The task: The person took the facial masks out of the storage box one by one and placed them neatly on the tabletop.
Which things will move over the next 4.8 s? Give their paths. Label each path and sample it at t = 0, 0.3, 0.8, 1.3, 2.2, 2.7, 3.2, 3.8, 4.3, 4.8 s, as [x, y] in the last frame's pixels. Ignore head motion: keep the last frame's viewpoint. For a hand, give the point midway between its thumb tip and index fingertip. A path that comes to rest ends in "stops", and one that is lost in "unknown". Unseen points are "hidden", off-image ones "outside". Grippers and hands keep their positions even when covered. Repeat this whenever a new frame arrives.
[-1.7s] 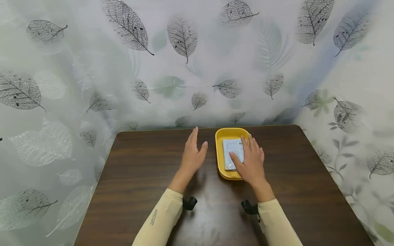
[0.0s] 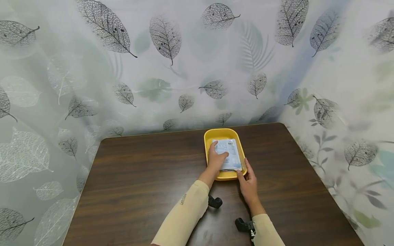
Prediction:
pale blue mask packet: [228, 154] [227, 154] [227, 153] [229, 152] [224, 144] [209, 130] [188, 136] [188, 152] stops
left hand: [224, 146] [223, 146] [224, 145] [229, 149] [222, 142] [204, 128] [182, 134] [183, 151] [186, 153] [187, 152]

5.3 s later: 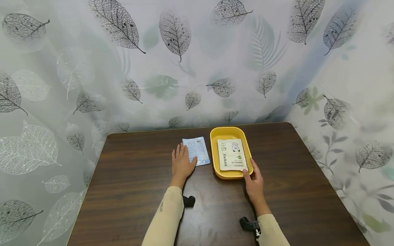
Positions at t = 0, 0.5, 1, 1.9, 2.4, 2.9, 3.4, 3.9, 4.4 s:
cream cartoon mask packet: [232, 154] [232, 154] [232, 154] [232, 154] [235, 154] [236, 151] [237, 152] [237, 150] [231, 142]
left hand: [192, 151] [192, 150] [191, 133] [230, 140] [233, 147] [236, 147] [237, 147] [234, 145] [226, 137]

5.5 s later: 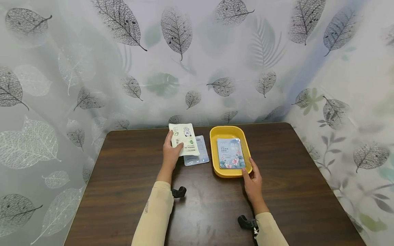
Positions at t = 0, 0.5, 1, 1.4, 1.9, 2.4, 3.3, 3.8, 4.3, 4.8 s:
cream cartoon mask packet: [183, 139] [177, 149] stops
left hand: [178, 137] [172, 147] [173, 150] [173, 151] unknown

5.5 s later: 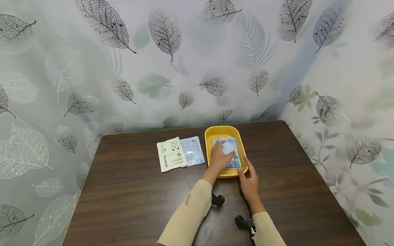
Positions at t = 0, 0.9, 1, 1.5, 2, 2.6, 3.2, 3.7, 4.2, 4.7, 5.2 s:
blue floral mask packet: [229, 152] [228, 147] [227, 145] [222, 137] [207, 123] [177, 120] [154, 138] [153, 151] stops
left hand: [231, 146] [228, 143] [227, 142] [221, 133] [202, 118] [172, 115] [150, 134] [149, 147] [152, 152] stops

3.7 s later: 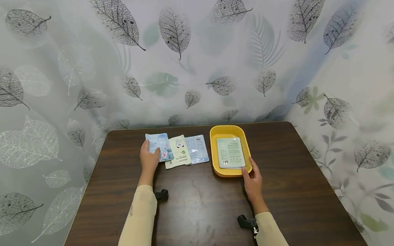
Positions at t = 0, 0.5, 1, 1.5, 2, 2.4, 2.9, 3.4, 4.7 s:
left hand: [155, 144] [157, 149] [157, 149] [157, 150] [155, 145] [158, 130] [189, 117] [214, 121] [232, 144]

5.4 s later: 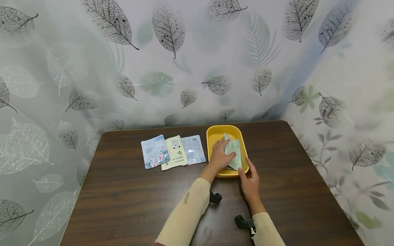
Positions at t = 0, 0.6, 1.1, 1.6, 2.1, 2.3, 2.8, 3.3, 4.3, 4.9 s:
pale green mask packet: [232, 152] [234, 154] [236, 154] [237, 155] [236, 155] [236, 154] [231, 146] [216, 134] [194, 162] [197, 167]
left hand: [234, 146] [237, 149] [242, 151] [243, 152] [238, 148] [238, 148] [230, 140] [210, 126] [188, 155] [192, 163]

